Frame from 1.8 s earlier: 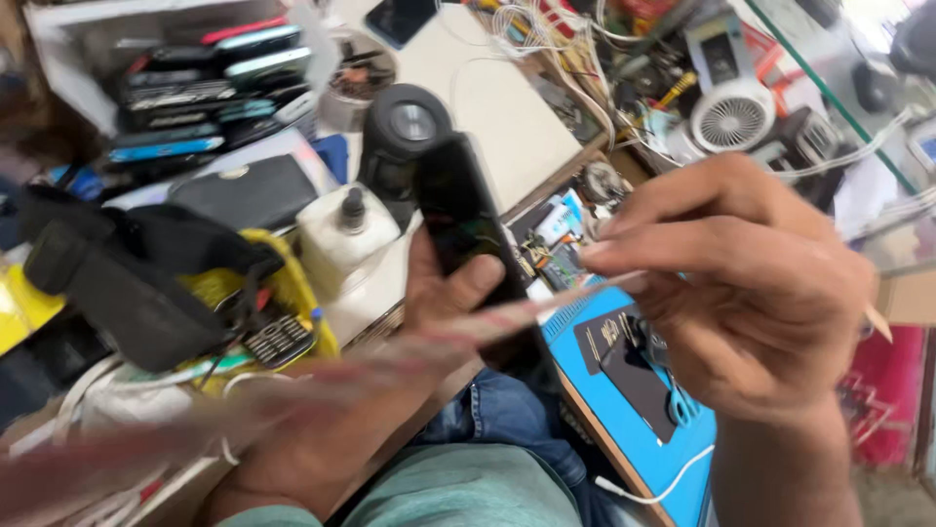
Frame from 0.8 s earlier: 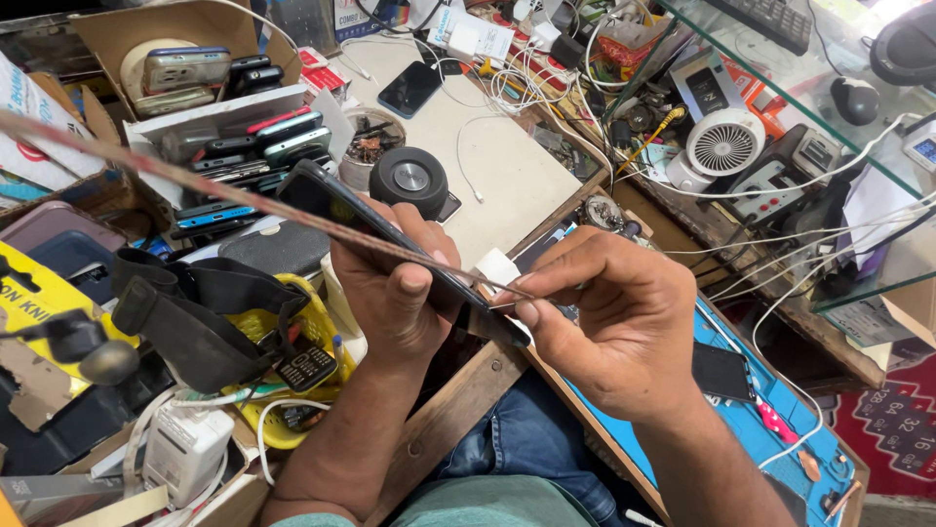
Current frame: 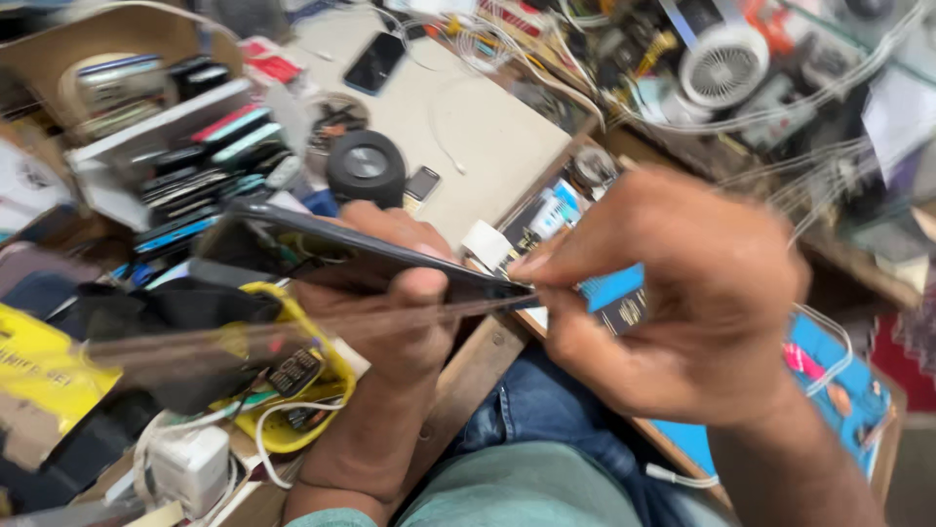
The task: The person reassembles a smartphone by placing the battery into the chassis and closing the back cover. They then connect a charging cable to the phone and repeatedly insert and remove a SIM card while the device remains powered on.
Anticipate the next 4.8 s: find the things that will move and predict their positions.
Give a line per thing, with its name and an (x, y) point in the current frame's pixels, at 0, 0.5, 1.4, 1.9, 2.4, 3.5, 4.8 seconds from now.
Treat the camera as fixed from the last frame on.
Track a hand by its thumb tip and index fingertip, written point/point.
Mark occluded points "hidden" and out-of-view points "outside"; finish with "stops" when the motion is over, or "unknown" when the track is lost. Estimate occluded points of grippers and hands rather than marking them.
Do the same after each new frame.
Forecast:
black smartphone: (366, 261) (569, 260) (688, 309) (692, 305) (696, 305) (693, 302) (672, 292)
left hand: (427, 272)/(394, 255) (583, 256)/(568, 219) (711, 321)/(702, 291) (711, 319)/(704, 285) (715, 320)/(709, 289) (718, 313)/(706, 289) (712, 313)/(689, 256)
right hand: (555, 277)/(550, 255) (744, 297)/(754, 280) (710, 357)/(712, 351) (722, 354)/(718, 339) (716, 360)/(714, 339) (719, 348)/(710, 338) (748, 353)/(745, 342)

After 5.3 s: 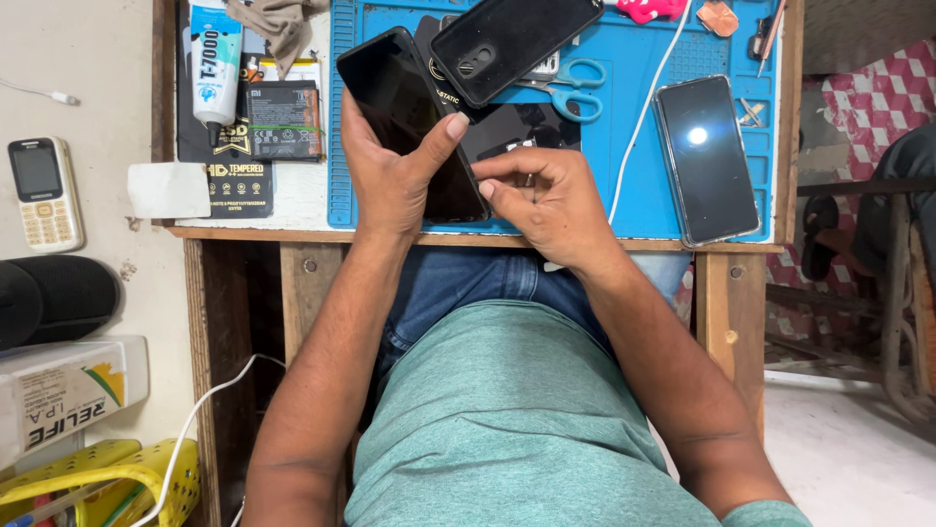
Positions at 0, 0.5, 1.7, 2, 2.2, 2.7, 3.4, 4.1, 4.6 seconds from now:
left hand: (464, 123)/(405, 66) (464, 123)/(397, 61) (461, 124)/(405, 81) (461, 125)/(405, 81) (453, 123)/(403, 80) (436, 115)/(395, 76) (418, 110)/(390, 79) (435, 113)/(399, 85) (438, 115)/(401, 82)
right hand: (484, 187)/(474, 173) (483, 184)/(473, 175) (477, 174)/(472, 171) (475, 167)/(471, 162) (472, 163)/(469, 157) (467, 154)/(466, 148) (478, 187)/(472, 173) (484, 184)/(479, 175) (479, 175)/(474, 165)

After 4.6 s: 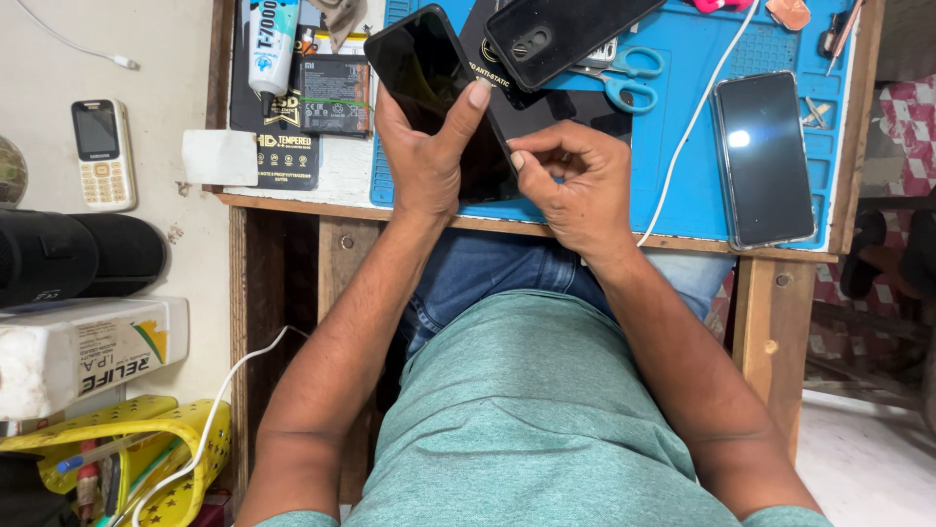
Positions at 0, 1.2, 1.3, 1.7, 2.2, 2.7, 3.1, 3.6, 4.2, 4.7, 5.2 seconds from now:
black smartphone: (443, 104) (456, 116) (457, 120) (468, 121) (473, 118) (515, 141) (543, 155) (581, 214) (574, 244) (565, 289) (551, 282)
left hand: (483, 93)/(448, 58) (489, 98)/(456, 58) (493, 99)/(461, 58) (507, 103)/(473, 55) (511, 114)/(476, 60) (566, 175)/(498, 62) (596, 189)/(535, 87) (613, 257)/(582, 147) (596, 293)/(564, 193) (583, 330)/(546, 239) (575, 327)/(537, 224)
right hand: (517, 158)/(513, 147) (508, 125)/(511, 117) (512, 127)/(515, 122) (515, 106)/(522, 105) (518, 90)/(524, 84) (574, 114)/(567, 23) (604, 98)/(594, 58) (663, 154)/(642, 125) (647, 212)/(632, 196) (629, 278)/(609, 250) (621, 269)/(600, 247)

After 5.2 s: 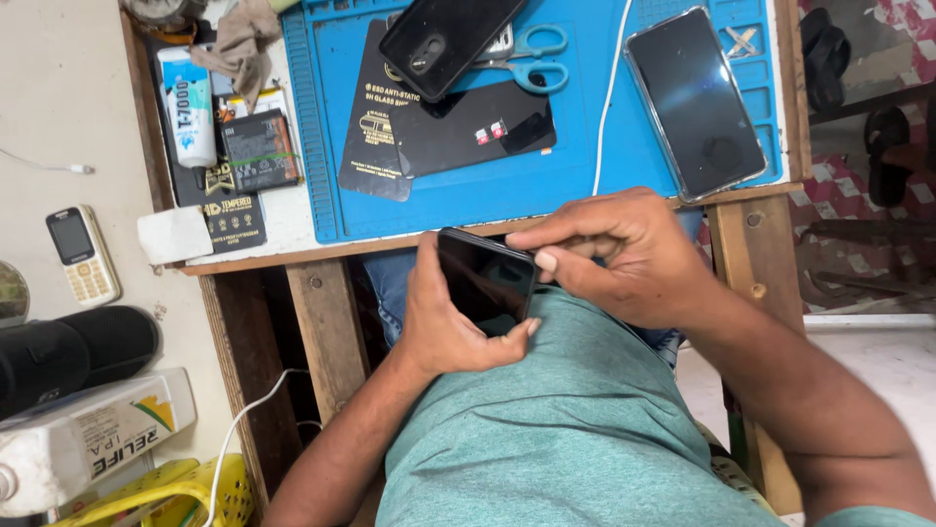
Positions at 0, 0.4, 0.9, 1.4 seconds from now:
black smartphone: (487, 284) (480, 274) (497, 283) (532, 304)
left hand: (529, 321)/(465, 228) (529, 308)/(466, 226) (545, 317)/(478, 224) (558, 339)/(507, 271)
right hand: (548, 257)/(521, 240) (531, 241)/(506, 220) (553, 248)/(533, 236) (601, 284)/(535, 261)

